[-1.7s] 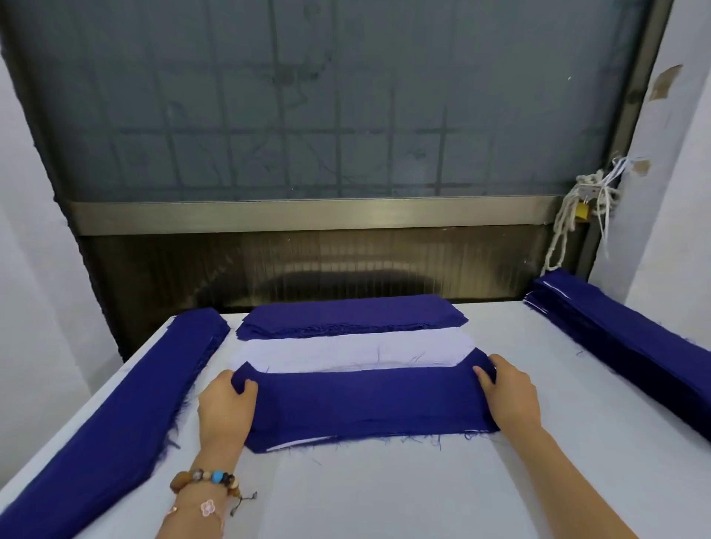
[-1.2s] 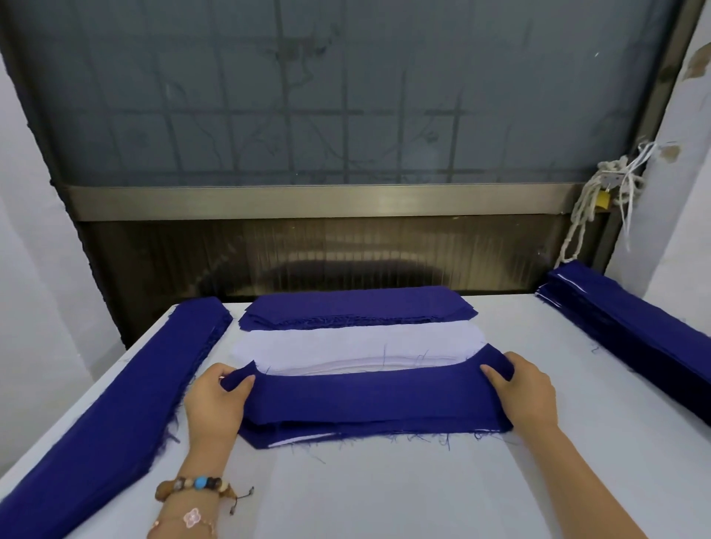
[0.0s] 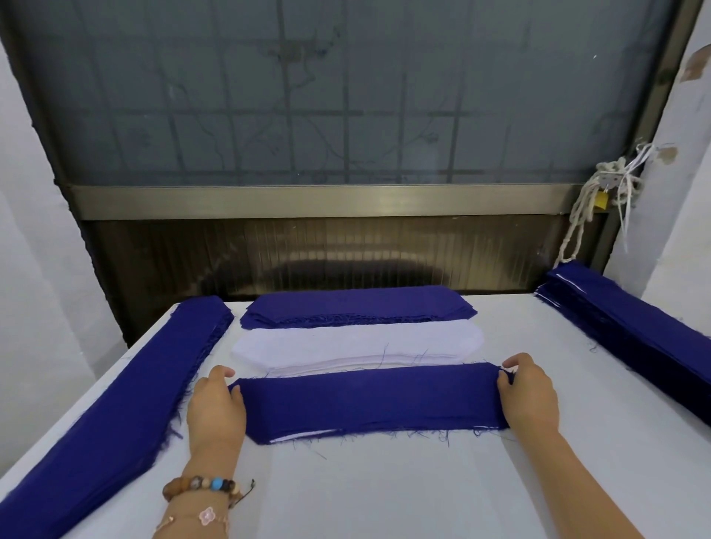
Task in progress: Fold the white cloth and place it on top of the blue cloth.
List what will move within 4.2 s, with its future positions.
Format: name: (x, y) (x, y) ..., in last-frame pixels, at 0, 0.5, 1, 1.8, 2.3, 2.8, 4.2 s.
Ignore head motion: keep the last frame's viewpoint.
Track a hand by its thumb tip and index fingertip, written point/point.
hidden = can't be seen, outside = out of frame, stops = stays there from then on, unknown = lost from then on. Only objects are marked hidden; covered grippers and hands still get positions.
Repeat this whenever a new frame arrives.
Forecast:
left hand: (231, 387)/(226, 373) (221, 394)/(223, 378) (217, 397)/(228, 386) (286, 392)/(292, 393) (303, 349)/(294, 368) (352, 330)/(347, 336) (340, 334)/(353, 331)
right hand: (506, 373)/(508, 368) (519, 374)/(508, 374) (526, 382)/(510, 376) (472, 380)/(467, 382) (469, 366)/(458, 359) (386, 328)/(386, 325) (377, 334)/(369, 313)

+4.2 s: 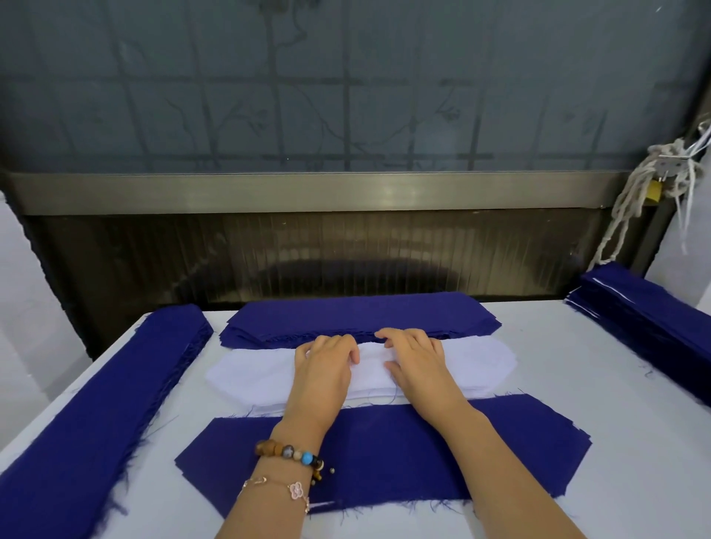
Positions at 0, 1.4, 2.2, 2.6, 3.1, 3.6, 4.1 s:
white cloth piece: (366, 368) (361, 368) (361, 368) (361, 363) (377, 377) (383, 438) (383, 442)
left hand: (339, 355)/(356, 352) (221, 356)/(214, 339) (239, 349)/(216, 331) (234, 338)/(231, 333) (238, 363)/(242, 373) (236, 407)/(236, 423) (232, 422)/(225, 435)
right hand: (386, 356)/(375, 329) (488, 329)/(497, 330) (483, 331)/(492, 331) (485, 329)/(490, 331) (524, 358)/(536, 361) (529, 402)/(528, 407) (535, 401)/(543, 416)

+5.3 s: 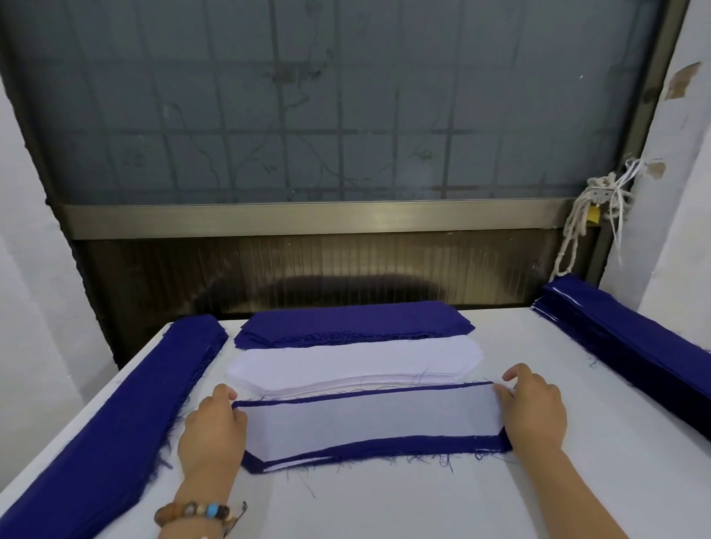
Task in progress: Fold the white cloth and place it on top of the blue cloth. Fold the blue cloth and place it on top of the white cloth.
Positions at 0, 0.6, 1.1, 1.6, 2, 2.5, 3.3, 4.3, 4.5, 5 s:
left hand: (231, 409)/(228, 393) (270, 403)/(269, 406) (260, 398)/(261, 406) (337, 345)/(340, 342) (348, 350)/(344, 350) (351, 354)/(346, 345) (284, 356)/(272, 351) (246, 348)/(237, 350) stops
right hand: (507, 382)/(512, 380) (467, 392)/(470, 396) (473, 380)/(475, 388) (370, 349)/(369, 344) (366, 349)/(372, 345) (365, 352)/(364, 342) (431, 342)/(435, 337) (463, 343)/(475, 341) (462, 341)/(477, 342) (479, 340)/(487, 340)

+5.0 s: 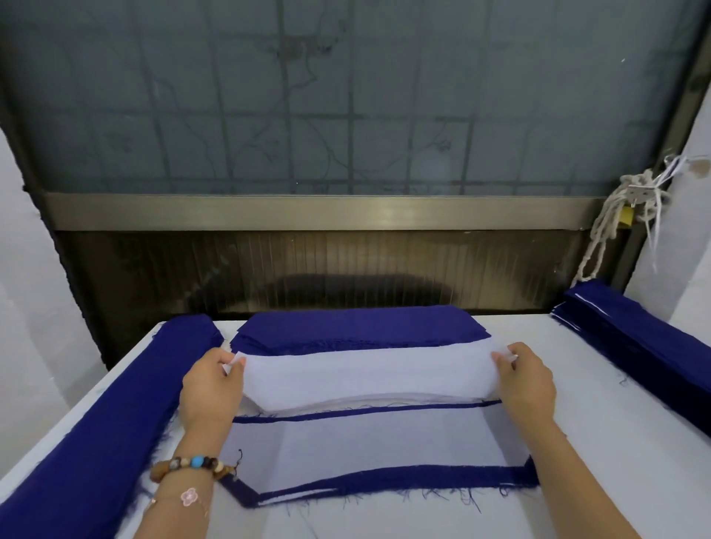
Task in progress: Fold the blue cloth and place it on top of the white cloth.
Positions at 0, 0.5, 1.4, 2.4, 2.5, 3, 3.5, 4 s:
white cloth piece: (369, 374) (383, 435) (384, 440) (385, 442) (386, 442) (377, 440) stops
left hand: (237, 355)/(232, 363) (225, 420)/(223, 433) (227, 429)/(219, 445) (259, 433)/(268, 431) (266, 445)/(275, 447) (267, 436)/(276, 443) (300, 340)/(310, 334) (342, 316)/(334, 321)
right hand: (500, 352)/(507, 351) (532, 408)/(536, 417) (536, 412)/(537, 420) (517, 419)/(511, 420) (507, 425)/(504, 429) (515, 417)/(511, 423) (432, 343)/(428, 340) (377, 318)/(383, 318)

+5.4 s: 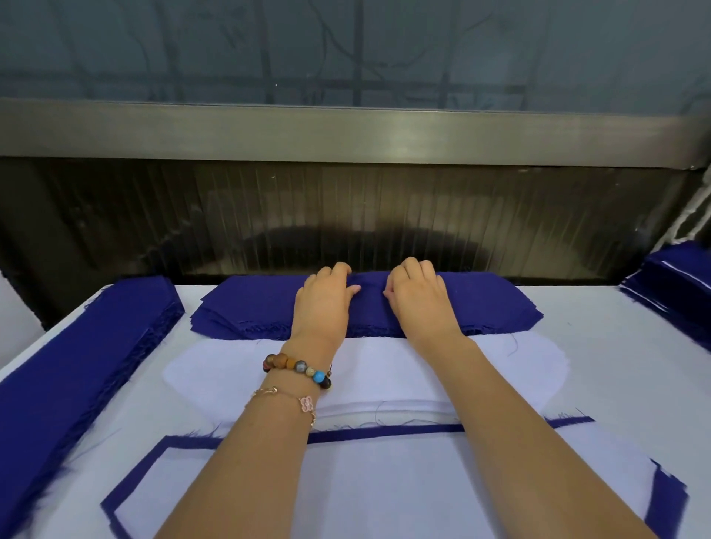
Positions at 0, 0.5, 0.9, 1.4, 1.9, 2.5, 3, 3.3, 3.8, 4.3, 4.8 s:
blue cloth piece: (369, 299) (369, 297) (364, 293) (368, 298) (368, 298) (367, 298) (362, 297) (369, 294) (383, 398) (393, 471) (393, 484)
left hand: (355, 282)/(347, 266) (350, 286)/(358, 281) (330, 284)/(327, 283) (276, 286)/(270, 279) (243, 288)/(221, 280) (230, 284)/(213, 280) (228, 288)/(213, 284) (210, 273)/(199, 269) (167, 383)/(152, 383) (159, 454)/(143, 487) (151, 440)/(131, 488)
right hand: (387, 282)/(393, 274) (384, 290)/(373, 257) (396, 284)/(395, 273) (471, 286)/(476, 274) (503, 286)/(515, 282) (503, 286)/(518, 290) (510, 286)/(516, 287) (541, 282)/(546, 281) (602, 371)/(616, 381) (640, 435)/(644, 452) (625, 425)/(638, 454)

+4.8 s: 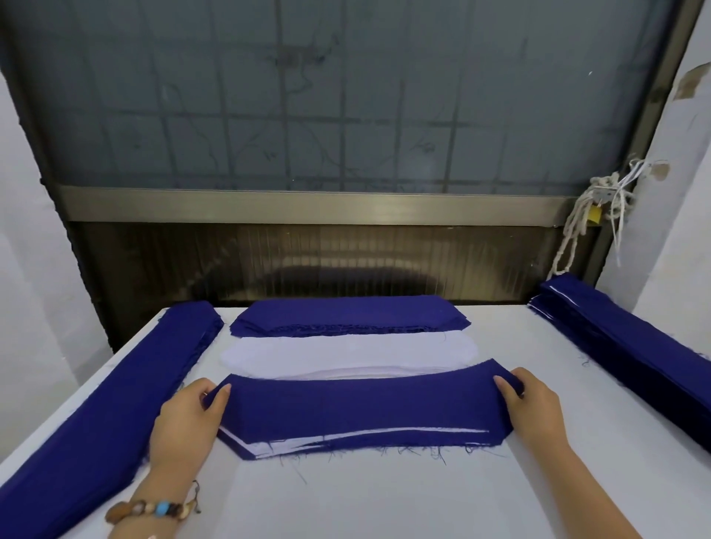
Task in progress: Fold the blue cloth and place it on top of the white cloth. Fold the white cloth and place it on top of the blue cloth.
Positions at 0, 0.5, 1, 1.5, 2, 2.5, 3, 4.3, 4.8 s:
left hand: (225, 385)/(216, 409) (223, 400)/(214, 416) (226, 395)/(217, 406) (223, 390)/(216, 404) (216, 395)/(214, 396) (228, 395)/(232, 383) (273, 409)/(276, 413) (335, 300)/(338, 301) (342, 301)/(337, 292)
right hand: (499, 378)/(505, 393) (505, 385)/(505, 393) (507, 397)/(509, 397) (512, 398)/(508, 395) (513, 401)/(505, 391) (507, 391)/(497, 386) (468, 388)/(473, 402) (367, 301)/(368, 300) (363, 300)/(366, 295)

